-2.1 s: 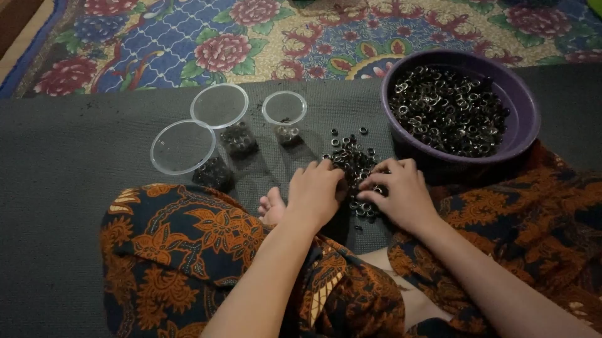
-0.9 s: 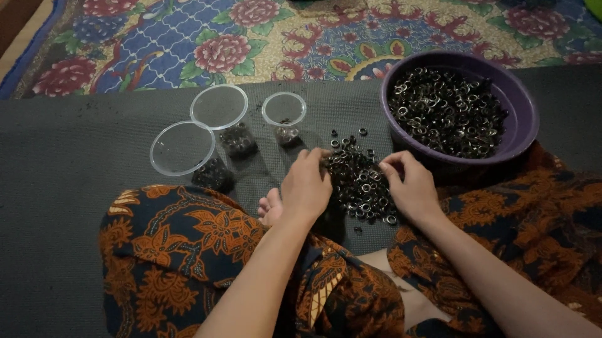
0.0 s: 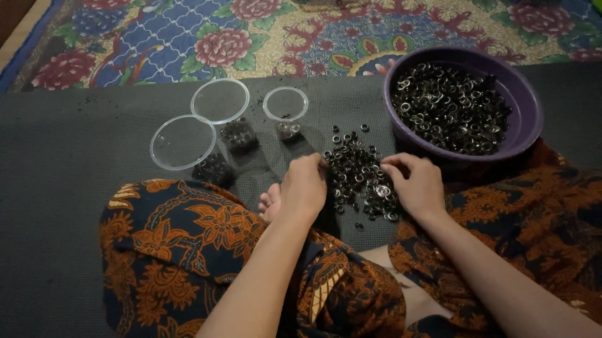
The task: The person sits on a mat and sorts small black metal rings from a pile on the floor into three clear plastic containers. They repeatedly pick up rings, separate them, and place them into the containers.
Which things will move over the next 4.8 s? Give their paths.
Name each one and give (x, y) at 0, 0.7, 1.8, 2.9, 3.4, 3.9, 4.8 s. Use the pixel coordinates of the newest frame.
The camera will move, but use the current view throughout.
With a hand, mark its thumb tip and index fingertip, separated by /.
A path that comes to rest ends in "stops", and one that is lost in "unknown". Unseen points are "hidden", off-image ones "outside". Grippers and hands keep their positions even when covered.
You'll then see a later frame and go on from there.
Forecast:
pile of small black metal rings: (359, 180) (350, 175) (346, 166) (349, 163) (355, 178) (355, 178) (347, 169)
left hand: (318, 175)/(328, 171) (317, 167)/(318, 170) (320, 180)/(325, 186) (332, 181)/(335, 177) (359, 179)/(357, 170) (314, 109)/(314, 113) (329, 159)/(323, 152)
right hand: (383, 170)/(382, 166) (372, 183)/(373, 176) (350, 200)/(355, 192) (355, 183)/(359, 183) (365, 171)/(366, 183) (375, 160)/(365, 175) (346, 198)/(343, 188)

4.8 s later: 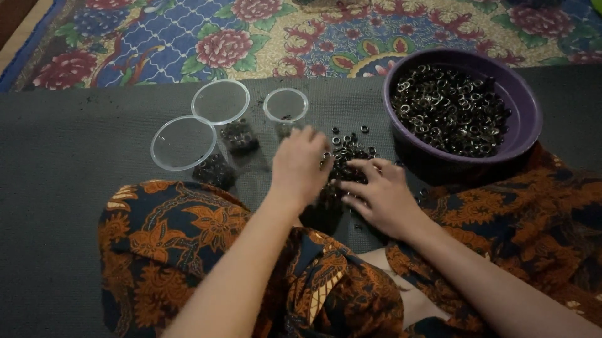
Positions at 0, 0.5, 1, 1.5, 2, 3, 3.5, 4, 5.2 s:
left hand: (327, 159)/(322, 152) (317, 184)/(323, 174) (321, 180)/(318, 165) (331, 183)/(328, 173) (320, 162)/(319, 163) (310, 165)/(312, 166) (316, 165)/(320, 167) (345, 186)/(348, 184) (307, 113)/(307, 118)
right hand: (345, 198)/(341, 188) (360, 182)/(370, 159) (359, 180)/(355, 165) (347, 187)/(357, 196) (347, 193)/(344, 181) (352, 176)/(353, 168) (350, 202)/(348, 192) (353, 187)/(356, 181) (385, 161)/(388, 150)

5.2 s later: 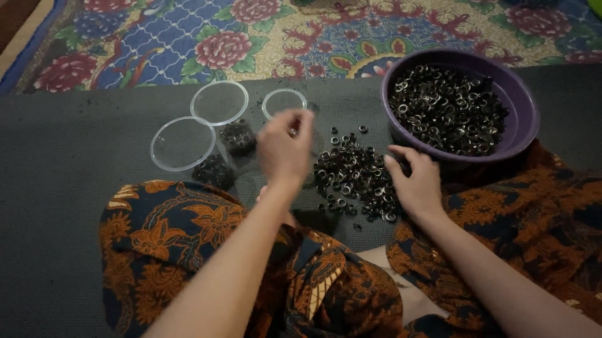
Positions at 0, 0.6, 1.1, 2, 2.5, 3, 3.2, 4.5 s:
left hand: (308, 114)/(309, 118) (340, 180)/(347, 166) (345, 187)/(347, 185) (353, 174)/(354, 173) (318, 123)/(322, 124) (335, 154)/(341, 127) (339, 168)/(346, 152) (339, 174)/(348, 172)
right hand: (386, 160)/(389, 150) (361, 197)/(365, 169) (380, 182)/(377, 169) (364, 174)/(364, 171) (399, 170)/(398, 163) (387, 169)/(383, 149) (382, 172)/(376, 152) (384, 172)/(380, 160)

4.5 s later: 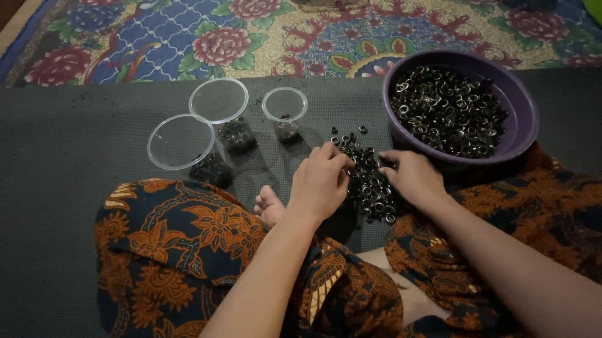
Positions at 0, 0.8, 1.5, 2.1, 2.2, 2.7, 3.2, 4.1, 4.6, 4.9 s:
pile of small black metal rings: (367, 182) (367, 182) (367, 182) (367, 182) (365, 175) (359, 167) (365, 183) (374, 183) (343, 168) (346, 185)
left hand: (341, 174)/(349, 172) (359, 179)/(357, 168) (369, 180)/(363, 181) (329, 140)/(332, 133) (353, 192)/(353, 169) (329, 189)/(347, 183) (337, 180)/(340, 176) (362, 180)/(360, 180) (379, 205)/(376, 193) (417, 240)/(427, 230)
right hand: (385, 173)/(380, 161) (363, 179)/(369, 174) (364, 186)/(368, 175) (372, 187)/(401, 167) (360, 190)/(383, 164) (358, 202)/(346, 194) (395, 191)/(399, 184) (390, 197)/(391, 193) (419, 204)/(415, 190) (407, 201)/(395, 189)

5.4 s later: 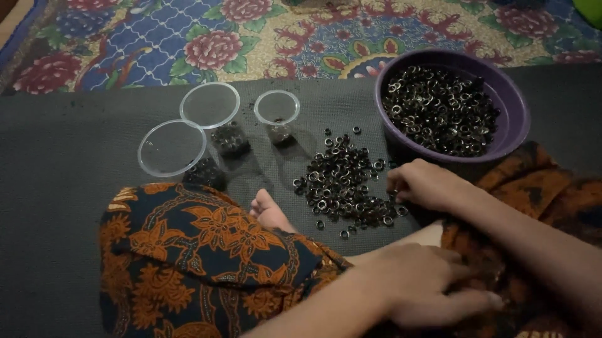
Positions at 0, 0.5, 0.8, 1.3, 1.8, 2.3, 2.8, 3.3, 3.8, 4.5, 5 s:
left hand: (492, 303)/(481, 280) (460, 261)/(449, 247) (378, 182)/(376, 183) (370, 184)/(368, 182) (297, 94)/(298, 95) (351, 168)/(359, 153) (355, 179)/(363, 177) (356, 185)/(363, 184) (356, 186)/(363, 187) (357, 185)/(363, 186) (379, 181)/(377, 174)
right hand: (405, 197)/(395, 195) (400, 198)/(401, 192) (401, 196)/(402, 192) (379, 192)/(382, 179) (385, 180)/(377, 168) (382, 181)/(379, 177) (381, 181)/(380, 174) (384, 177)/(383, 169) (376, 179)/(373, 167) (378, 177)/(383, 175) (373, 174)/(377, 175)

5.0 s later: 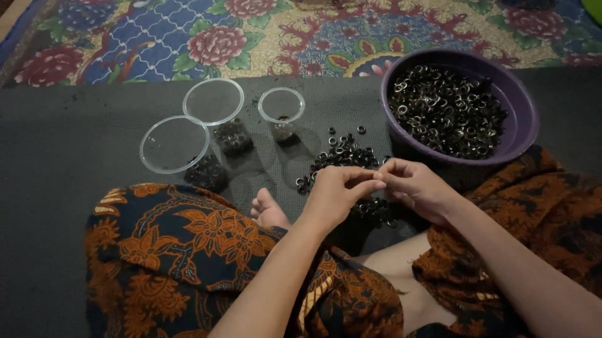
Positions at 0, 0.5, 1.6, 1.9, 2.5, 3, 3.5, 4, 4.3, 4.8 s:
pile of small black metal rings: (348, 169) (348, 169) (344, 171) (355, 184) (359, 187) (354, 188) stops
left hand: (378, 187)/(378, 178) (331, 132)/(331, 136) (352, 191)/(344, 194) (342, 190)/(341, 176) (347, 191)/(350, 168) (345, 190)/(337, 183) (348, 187)/(345, 177) (353, 181)/(353, 181) (325, 129)/(323, 136) (290, 123)/(287, 113)
right hand: (373, 177)/(377, 179) (390, 146)/(384, 163) (360, 187)/(354, 167) (375, 181)/(380, 186) (373, 182)/(368, 167) (368, 189)/(365, 176) (367, 190)/(369, 184) (366, 178)/(364, 172) (371, 174)/(367, 166) (365, 188)/(366, 181)

